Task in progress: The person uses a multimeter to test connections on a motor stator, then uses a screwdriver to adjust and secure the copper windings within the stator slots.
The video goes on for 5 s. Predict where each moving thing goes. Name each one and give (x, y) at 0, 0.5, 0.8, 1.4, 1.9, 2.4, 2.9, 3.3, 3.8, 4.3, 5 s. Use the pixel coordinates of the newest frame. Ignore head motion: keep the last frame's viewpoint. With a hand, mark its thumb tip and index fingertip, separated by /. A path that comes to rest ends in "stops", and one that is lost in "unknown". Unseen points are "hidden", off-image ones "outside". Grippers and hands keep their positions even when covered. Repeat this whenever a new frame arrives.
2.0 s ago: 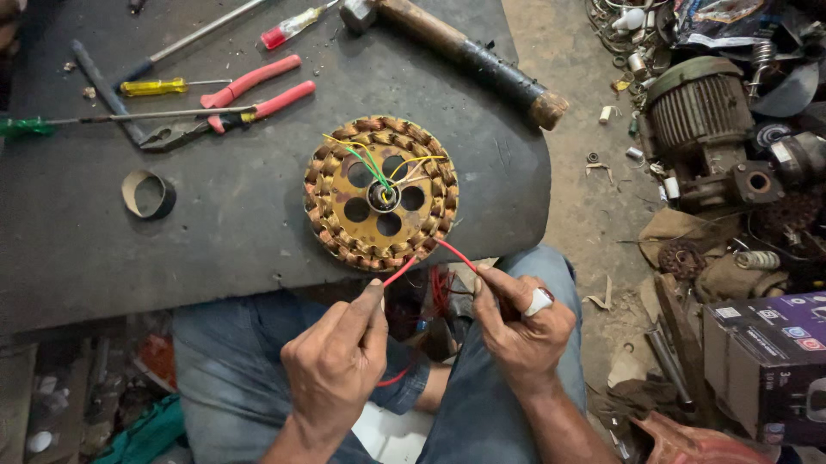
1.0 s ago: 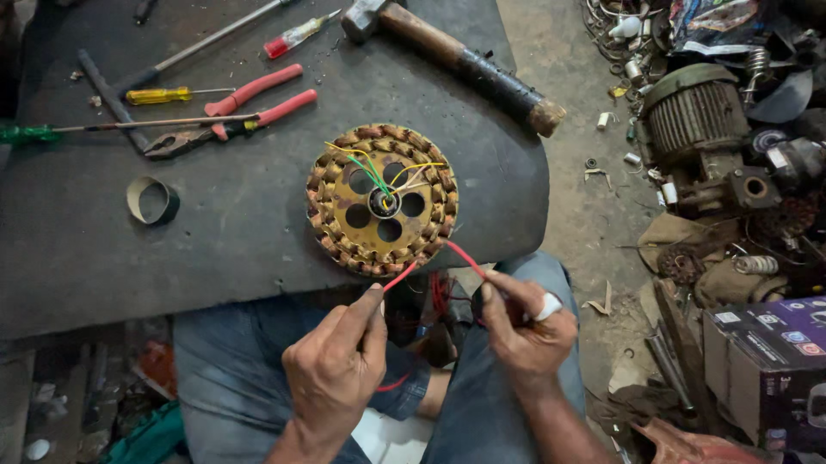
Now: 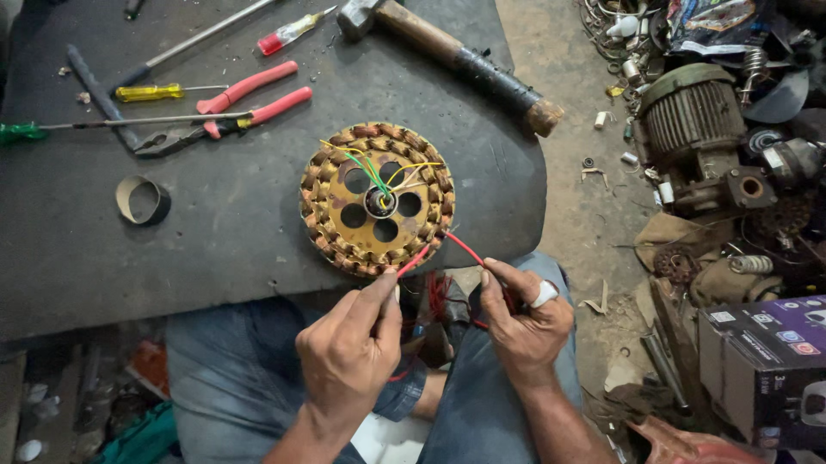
red test lead: (410, 264) (420, 260) (422, 259) (420, 257) (431, 237) (431, 237) (430, 238) (431, 238) (415, 239) (413, 253) (385, 293)
red test lead: (465, 247) (467, 245) (468, 244) (474, 215) (469, 213) (471, 214) (470, 214) (472, 214) (471, 238) stops
left hand: (394, 294)/(390, 274) (402, 297)/(402, 270) (404, 299)/(405, 271) (402, 294)/(401, 271) (414, 268)/(412, 250) (414, 268)/(413, 248) (413, 270)/(413, 249) (414, 270)/(412, 249) (397, 267)/(395, 249) (392, 284)/(392, 263) (360, 321)/(358, 301)
right hand: (485, 276)/(490, 264) (489, 271)/(493, 260) (490, 269)/(494, 258) (491, 244)/(495, 232) (486, 242)/(491, 230) (487, 241)/(493, 230) (486, 241)/(493, 229) (487, 241)/(493, 229) (495, 264)/(496, 255) (492, 259)/(492, 250) (489, 258)/(492, 249)

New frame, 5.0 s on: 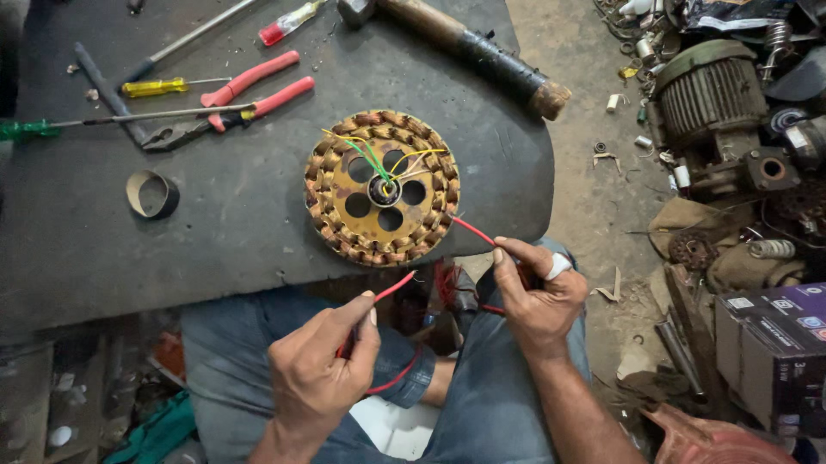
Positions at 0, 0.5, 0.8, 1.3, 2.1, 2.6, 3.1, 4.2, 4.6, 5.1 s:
red test lead: (392, 289) (421, 261) (437, 245) (440, 245) (426, 247) (426, 246) (428, 248) (427, 247) (414, 230) (439, 199)
left hand: (368, 317)/(365, 296) (398, 293)/(396, 273) (417, 272)/(416, 252) (422, 274)/(418, 256) (404, 281)/(405, 257) (406, 277)/(403, 256) (408, 286)/(408, 260) (408, 283)/(405, 258) (395, 261)/(392, 243) (422, 232)/(421, 210)

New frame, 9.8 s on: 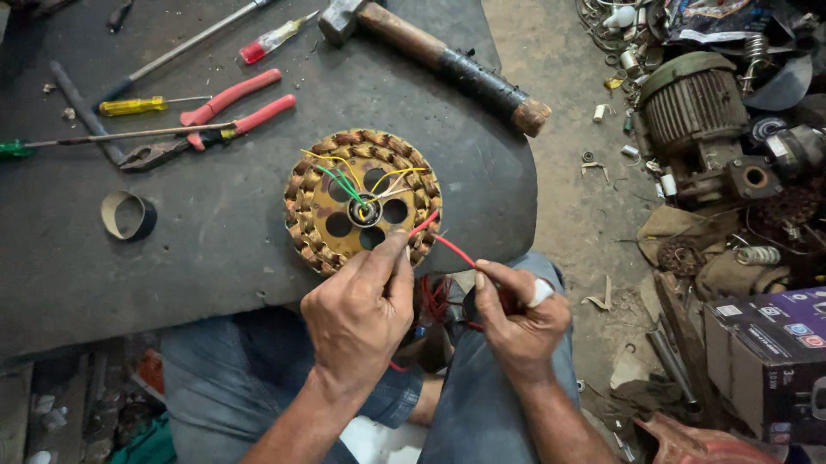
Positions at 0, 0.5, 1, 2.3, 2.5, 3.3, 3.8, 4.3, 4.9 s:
red test lead: (423, 224) (423, 224) (421, 226) (402, 274) (401, 274) (401, 272) (346, 332) (155, 378) (292, 411)
red test lead: (456, 250) (456, 249) (457, 250) (457, 250) (460, 260) (458, 265) (331, 334) (139, 383) (301, 410)
left hand: (404, 253)/(401, 235) (404, 252)/(402, 234) (405, 254)/(401, 237) (382, 300)/(379, 283) (381, 301)/(378, 284) (383, 302)/(380, 285) (358, 389)/(378, 361) (174, 426)/(217, 399) (235, 386)/(230, 376)
right hand: (481, 275)/(482, 265) (481, 275)/(482, 266) (481, 272)/(484, 264) (481, 274)/(484, 264) (488, 284)/(489, 276) (485, 286)/(486, 280) (382, 399)/(392, 384) (295, 435)/(283, 409) outside

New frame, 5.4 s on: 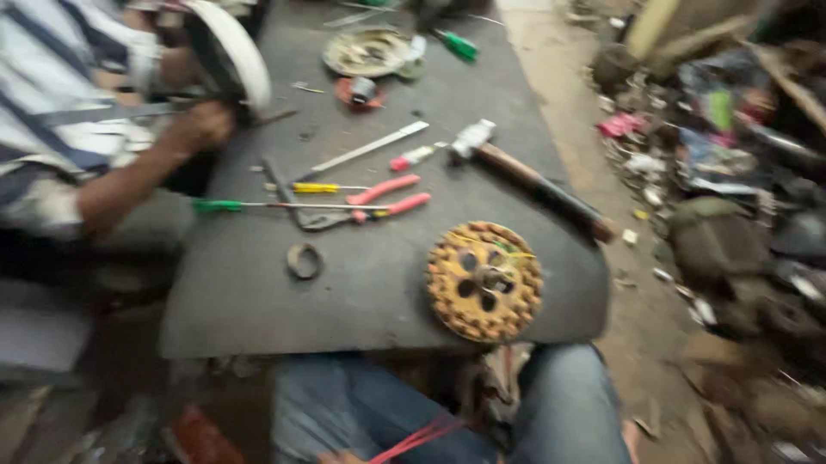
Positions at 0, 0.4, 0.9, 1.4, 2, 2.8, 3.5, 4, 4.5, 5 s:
round motor stator with copper windings: (484, 281) (484, 281) (484, 281) (484, 281) (471, 221) (468, 224) (468, 248) (449, 200) (447, 204) (450, 208)
small yellow-handled screwdriver: (321, 188) (321, 188) (330, 158) (482, 317) (545, 252) (574, 294) (509, 228) (529, 195) (547, 269) (544, 284)
left hand: (301, 389)/(293, 379) (258, 382)/(252, 364) (325, 156)/(333, 145) (478, 308)/(465, 296) (486, 281)/(432, 186) (492, 284)/(430, 218) (491, 298)/(416, 223) (474, 252)/(404, 190) (469, 259)/(461, 244) (462, 266)/(469, 254)
right hand: (329, 460)/(319, 443) (380, 424)/(377, 411) (437, 359)/(443, 347) (482, 333)/(498, 277) (529, 257)/(529, 230) (556, 295)/(554, 276) (476, 223)/(478, 201) (509, 234)/(534, 168) (530, 265)/(527, 250) (517, 274)/(515, 265)

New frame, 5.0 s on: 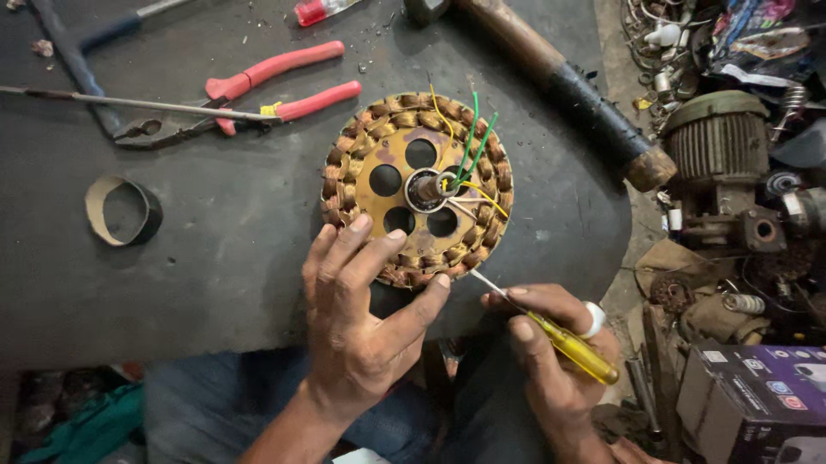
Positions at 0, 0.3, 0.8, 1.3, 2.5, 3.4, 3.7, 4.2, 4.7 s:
round motor stator with copper windings: (417, 191) (414, 198) (425, 201) (427, 201) (429, 209) (427, 208) (425, 219) stops
small yellow-handled screwdriver: (560, 339) (574, 297) (568, 293) (562, 270) (559, 286) (553, 293) (542, 293) stops
left hand: (426, 300)/(441, 289) (431, 299)/(439, 291) (435, 303)/(447, 295) (434, 305)/(447, 295) (456, 300)/(442, 301) stops
right hand: (520, 320)/(517, 301) (537, 288)/(560, 253) (520, 289)/(581, 257) (507, 270)/(619, 230) (520, 280)/(612, 259) (508, 279)/(601, 266) (503, 283)/(591, 269) (509, 280)/(597, 270) (504, 282)/(592, 262)

